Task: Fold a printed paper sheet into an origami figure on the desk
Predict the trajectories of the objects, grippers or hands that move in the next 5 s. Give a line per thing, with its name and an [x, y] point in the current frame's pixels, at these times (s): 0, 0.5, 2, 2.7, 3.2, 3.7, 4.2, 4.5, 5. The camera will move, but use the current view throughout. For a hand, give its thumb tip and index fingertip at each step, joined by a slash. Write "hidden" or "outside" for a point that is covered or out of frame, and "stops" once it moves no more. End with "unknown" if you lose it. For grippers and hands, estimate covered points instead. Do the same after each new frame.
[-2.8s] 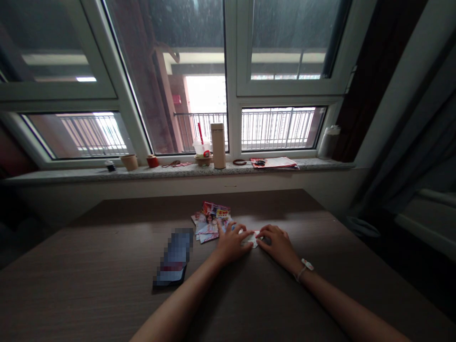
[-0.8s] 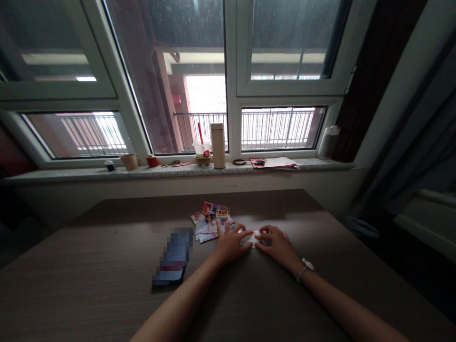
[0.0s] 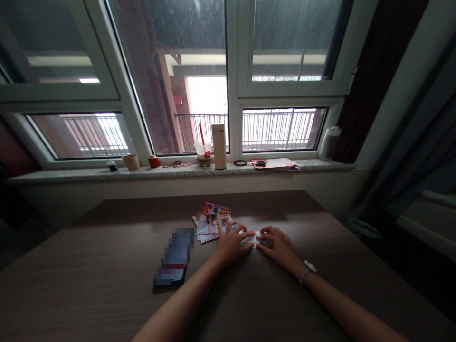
right hand: [258, 244]/[256, 241] [264, 240]/[260, 241] [264, 240]/[259, 239] [270, 234]/[268, 233] [272, 232]/[271, 232] [272, 232]/[269, 226] [266, 233]/[268, 233] [265, 237]/[267, 233] [259, 245]/[266, 232]

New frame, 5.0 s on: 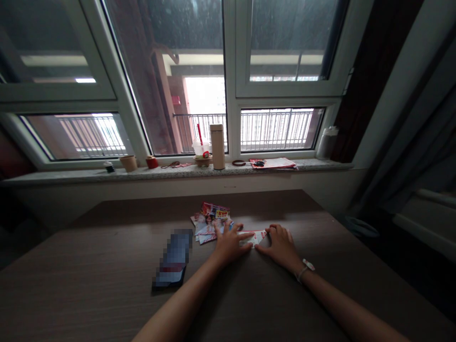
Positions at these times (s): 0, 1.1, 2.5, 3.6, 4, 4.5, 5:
left hand: [251, 246]/[253, 234] [252, 245]/[253, 234] [252, 245]/[253, 234] [252, 248]/[251, 233] [251, 246]/[251, 239] [247, 235]/[247, 225] [243, 242]/[246, 223]
right hand: [258, 245]/[265, 232] [262, 240]/[267, 231] [267, 232]/[270, 226] [263, 242]/[259, 236] [264, 241]/[259, 236] [266, 234]/[263, 235] [268, 237]/[262, 229]

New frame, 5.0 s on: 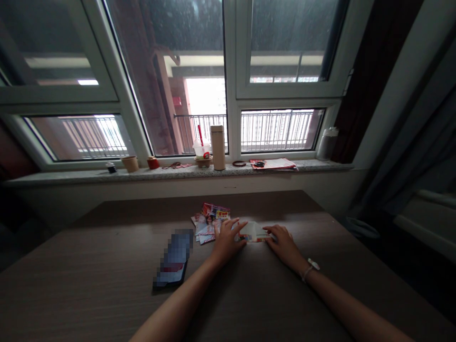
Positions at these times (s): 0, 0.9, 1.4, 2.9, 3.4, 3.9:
left hand: [243, 242]/[246, 223] [253, 252]/[256, 240] [248, 244]/[253, 237] [253, 250]/[256, 239] stops
right hand: [268, 237]/[262, 230] [263, 240]/[260, 235] [262, 242]/[257, 240] [261, 242]/[261, 232] [274, 244]/[264, 233] [279, 245]/[267, 233]

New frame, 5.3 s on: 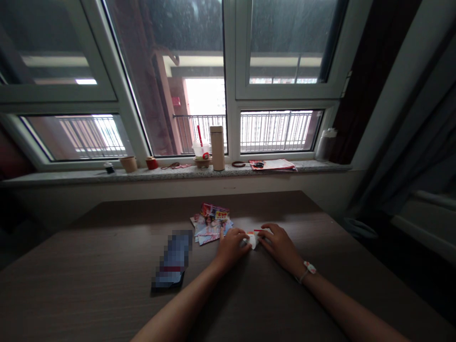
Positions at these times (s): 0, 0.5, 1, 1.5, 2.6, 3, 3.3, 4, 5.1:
right hand: [262, 238]/[259, 236] [260, 243]/[254, 238] [258, 245]/[252, 239] [258, 245]/[252, 240] [257, 245]/[252, 239] [257, 245]/[252, 239] [257, 245]/[252, 238] [260, 249]/[254, 246] [261, 249]/[253, 245]

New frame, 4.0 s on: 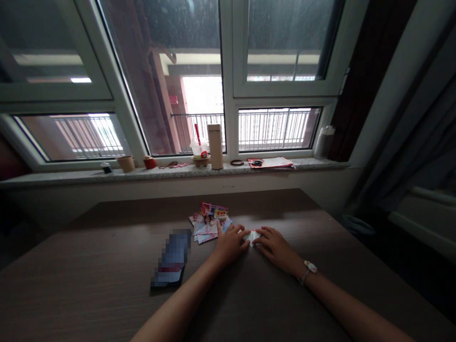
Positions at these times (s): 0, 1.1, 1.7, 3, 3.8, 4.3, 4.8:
left hand: [249, 242]/[252, 233] [248, 242]/[251, 233] [248, 241]/[249, 235] [251, 250]/[256, 241] [249, 252]/[254, 247] stops
right hand: [259, 247]/[253, 244] [260, 246]/[252, 243] [259, 247]/[253, 243] [260, 244]/[252, 239] [261, 246]/[253, 245] [266, 237]/[261, 236] [270, 230]/[266, 227]

